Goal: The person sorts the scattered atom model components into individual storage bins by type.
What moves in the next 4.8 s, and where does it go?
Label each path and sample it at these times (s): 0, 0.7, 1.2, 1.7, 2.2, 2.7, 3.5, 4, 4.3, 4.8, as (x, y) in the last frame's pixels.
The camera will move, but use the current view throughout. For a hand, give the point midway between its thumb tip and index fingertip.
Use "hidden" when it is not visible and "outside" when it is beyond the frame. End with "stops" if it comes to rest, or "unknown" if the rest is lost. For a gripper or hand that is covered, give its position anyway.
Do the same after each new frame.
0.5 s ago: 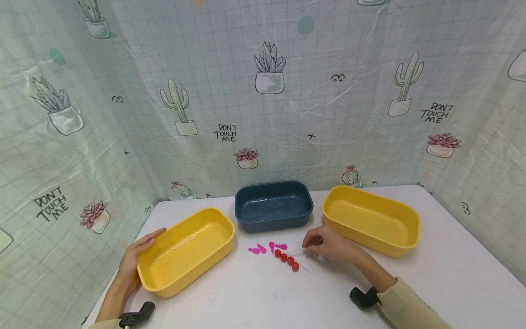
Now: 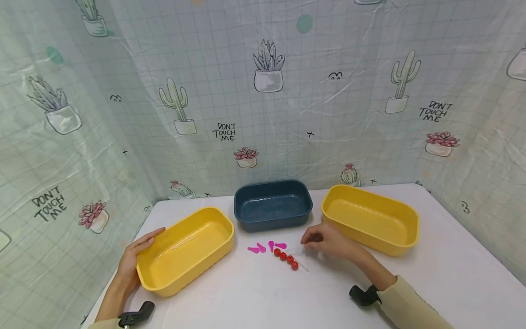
thin white bond stick: (293, 247) (290, 241) (283, 233) (267, 229) (248, 228) (231, 225) (206, 228) (193, 235) (190, 236) (185, 239)
right hand: (302, 246) (300, 241) (292, 236) (275, 231) (256, 228) (240, 225) (216, 228) (202, 234) (198, 233) (192, 237)

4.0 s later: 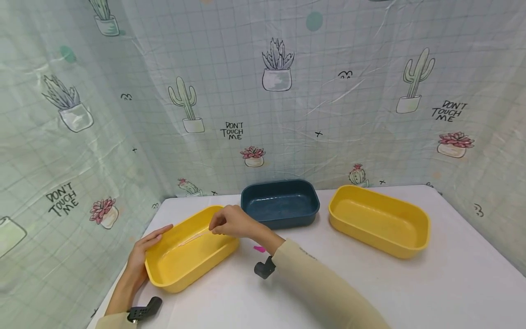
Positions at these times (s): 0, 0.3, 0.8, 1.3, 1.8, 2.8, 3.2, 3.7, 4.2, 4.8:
thin white bond stick: (200, 232) (197, 233) (192, 236) (189, 239) stops
right hand: (209, 232) (205, 230) (199, 234) (198, 236) (196, 240) (197, 239) (198, 237) (196, 235) (204, 230) (227, 232)

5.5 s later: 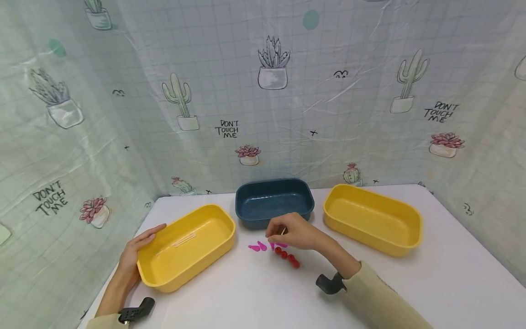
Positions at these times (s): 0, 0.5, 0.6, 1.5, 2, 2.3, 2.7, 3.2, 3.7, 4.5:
thin white bond stick: (303, 264) (303, 264) (303, 264) (301, 263) (300, 262) (300, 260) (300, 258) (301, 256) (303, 253) (304, 252)
right hand: (266, 241) (293, 253) (295, 255) (304, 267) (304, 267) (305, 266) (306, 264) (307, 263) (309, 257) (311, 252)

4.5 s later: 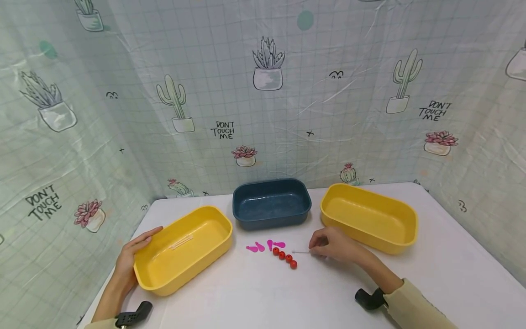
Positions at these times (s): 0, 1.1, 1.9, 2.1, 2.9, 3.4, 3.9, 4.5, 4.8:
thin white bond stick: (302, 252) (298, 235) (248, 221) (233, 223) (197, 226) (186, 231) (185, 233) (184, 237) (183, 239)
right hand: (309, 252) (305, 235) (256, 223) (242, 223) (205, 225) (194, 230) (192, 232) (191, 235) (190, 237)

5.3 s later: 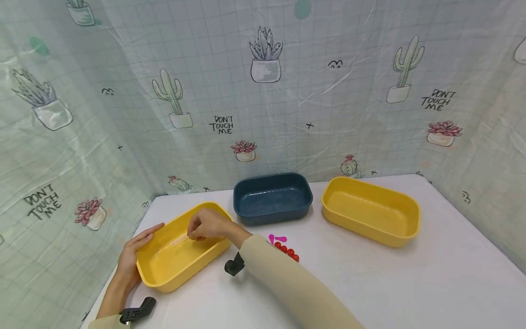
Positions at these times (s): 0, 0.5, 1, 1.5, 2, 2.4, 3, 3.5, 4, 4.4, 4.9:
right hand: (187, 238) (189, 241) (192, 240) (192, 238) (192, 238) (192, 237) (191, 234) (196, 225) (232, 222) (258, 228) (281, 233)

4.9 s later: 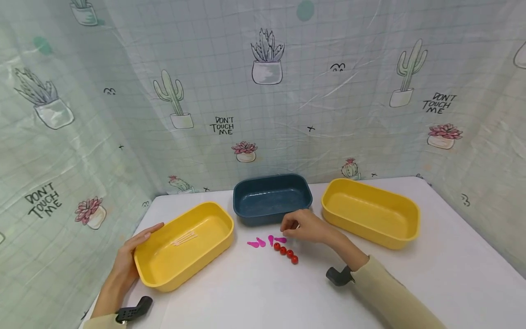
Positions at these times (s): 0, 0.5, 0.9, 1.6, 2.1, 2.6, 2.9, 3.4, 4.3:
left hand: (154, 228) (163, 212) (219, 219) (246, 223) (244, 215) (242, 207) (242, 205) (241, 207) (239, 203)

